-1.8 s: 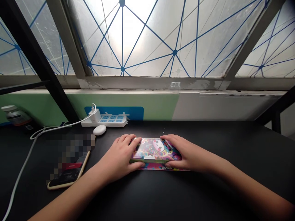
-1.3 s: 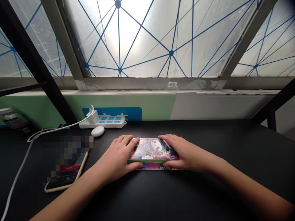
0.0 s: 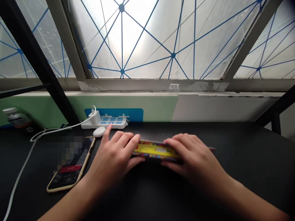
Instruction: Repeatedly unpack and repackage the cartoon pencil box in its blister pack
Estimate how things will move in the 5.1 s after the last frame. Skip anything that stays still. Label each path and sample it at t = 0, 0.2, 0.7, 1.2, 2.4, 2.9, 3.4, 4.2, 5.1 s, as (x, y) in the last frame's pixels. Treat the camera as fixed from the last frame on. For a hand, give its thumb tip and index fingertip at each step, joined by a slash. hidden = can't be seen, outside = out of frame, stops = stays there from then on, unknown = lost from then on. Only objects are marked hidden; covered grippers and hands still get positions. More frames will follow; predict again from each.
green cartoon pencil box: (152, 151) (153, 161) hidden hidden hidden hidden (144, 158) (141, 151) (131, 143)
clear plastic blister tray: (152, 152) hidden hidden hidden hidden hidden (145, 160) (141, 152) (134, 145)
colorful printed backing card: (159, 143) (156, 149) (158, 158) (158, 158) (165, 158) (177, 157) (189, 157) (182, 145) (201, 140)
left hand: (141, 154)/(141, 139) (140, 163)/(142, 154) (146, 178)/(147, 155) (151, 177)/(146, 145) (153, 180)/(144, 143) (152, 179)/(145, 142) (151, 172)/(145, 142) (139, 153)/(139, 141) (130, 145)/(127, 138)
right hand: (163, 159)/(162, 144) (166, 160)/(159, 155) (154, 180)/(147, 162) (155, 193)/(143, 160) (162, 190)/(150, 155) (162, 185)/(156, 152) (176, 183)/(164, 152) (164, 164)/(153, 145) (184, 144)/(167, 137)

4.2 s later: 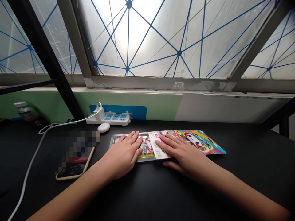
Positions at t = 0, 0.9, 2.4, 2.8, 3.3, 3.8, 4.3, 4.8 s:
green cartoon pencil box: (145, 147) (135, 139) (144, 139) stops
clear plastic blister tray: (145, 149) (137, 141) (147, 141) (148, 142) (148, 142) (145, 142) (143, 142) (142, 141)
colorful printed backing card: (185, 144) (205, 139) (151, 172) (151, 171) (149, 168) stops
left hand: (143, 149)/(143, 138) (134, 141)/(131, 135) (135, 142)/(139, 134) (135, 141)/(139, 135) (136, 142)/(140, 135) (137, 142)/(139, 134) (137, 141)/(138, 133) (137, 142)/(137, 127)
right hand: (167, 161)/(157, 142) (187, 143)/(171, 135) (126, 199)/(116, 180) (126, 199)/(117, 180) (122, 193)/(119, 176) (150, 139)/(151, 139) (157, 147)/(155, 133) (158, 148)/(158, 132)

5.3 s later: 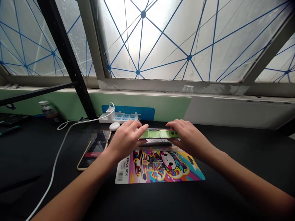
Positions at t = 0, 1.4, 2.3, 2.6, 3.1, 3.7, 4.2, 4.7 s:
green cartoon pencil box: (153, 134) (166, 184) (162, 177) (160, 177) (152, 178) (152, 177) (161, 175) (162, 175)
left hand: (145, 139)/(146, 126) (127, 191)/(123, 153) (128, 181)/(129, 167) (128, 184)/(126, 158) (128, 187)/(126, 156) (118, 179)/(127, 158) (124, 180)/(125, 156) (123, 187)/(123, 154)
right hand: (171, 138)/(167, 130) (195, 155)/(190, 156) (191, 170)/(185, 158) (190, 164)/(188, 162) (154, 164)/(154, 164) (170, 211)/(168, 205) (203, 209)/(191, 159) (198, 193)/(191, 159)

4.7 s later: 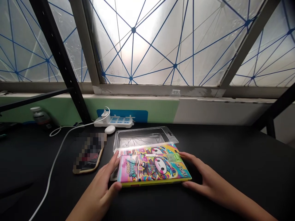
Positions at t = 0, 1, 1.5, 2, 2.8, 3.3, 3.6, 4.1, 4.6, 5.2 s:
green cartoon pencil box: (154, 169) (145, 135) (146, 134) (144, 136) (147, 135) (144, 136) (144, 136) (143, 140) (144, 142) (146, 143)
clear plastic blister tray: (144, 138) (144, 138) (144, 138) (144, 138) (150, 135) (146, 135) (145, 135) (144, 139) (146, 141) (148, 142)
colorful printed backing card: (147, 152) (147, 152) (147, 152) (147, 152) (154, 159) (154, 165) (156, 169) (176, 166) (186, 155) (195, 146)
left hand: (119, 181)/(118, 152) (132, 142)/(129, 129) (131, 141)/(128, 129) (131, 140)/(129, 129) (151, 139)/(148, 132) (146, 142)/(144, 133) (147, 143)/(144, 133) (144, 140)/(143, 138) (145, 144)/(146, 136) (146, 145)/(148, 137)
right hand: (185, 182)/(179, 153) (165, 140)/(163, 128) (166, 140)/(163, 128) (167, 140)/(161, 132) (159, 200)/(147, 161) (157, 170)/(157, 152) (159, 163)/(162, 157) (170, 147)/(176, 148) (171, 141)/(173, 139) (178, 135)/(180, 137)

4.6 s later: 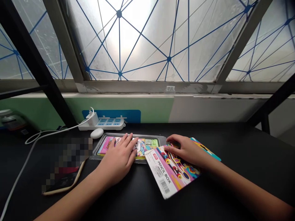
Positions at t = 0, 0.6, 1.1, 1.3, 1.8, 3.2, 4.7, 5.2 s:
green cartoon pencil box: (135, 147) (137, 149) (137, 149) (137, 150) (138, 153) (141, 155) (151, 145) (148, 152)
clear plastic blister tray: (135, 149) (137, 150) (138, 150) (138, 151) (139, 154) (139, 158) (152, 144) (148, 153)
colorful printed backing card: (182, 165) (192, 151) (197, 151) (199, 151) (199, 158) (190, 154) (155, 153) (152, 165)
right hand: (166, 145)/(167, 142) (173, 137)/(175, 139) (170, 140)/(173, 138) (172, 140)/(175, 137) (167, 143)/(170, 143) (159, 148)/(159, 137) (170, 145)/(176, 144) (169, 163)/(156, 152)

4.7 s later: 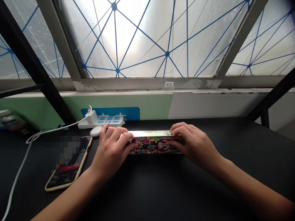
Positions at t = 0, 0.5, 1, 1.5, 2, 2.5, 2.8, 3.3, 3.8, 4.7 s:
green cartoon pencil box: (150, 141) (147, 148) (147, 150) (150, 148) (150, 152) (148, 154) hidden hidden hidden hidden
clear plastic blister tray: (150, 140) (147, 149) (147, 152) (151, 149) (151, 151) (148, 156) hidden hidden hidden hidden
colorful printed backing card: (154, 149) (151, 161) (152, 166) (152, 133) (152, 135) (150, 144) (150, 148) (151, 150) (151, 150) (162, 151)
left hand: (133, 141)/(132, 138) (144, 161)/(144, 147) (138, 161)/(140, 140) (137, 159)/(143, 136) (141, 150)/(137, 128) (139, 157)/(137, 148) (141, 161)/(140, 148) (147, 165)/(140, 137) stops
right hand: (168, 140)/(174, 139) (168, 159)/(155, 148) (162, 168)/(151, 149) (163, 155)/(161, 131) (164, 154)/(165, 136) (161, 155)/(159, 149) (159, 158)/(153, 150) (156, 171)/(147, 149) (157, 172)/(146, 149) (172, 173)/(160, 150)

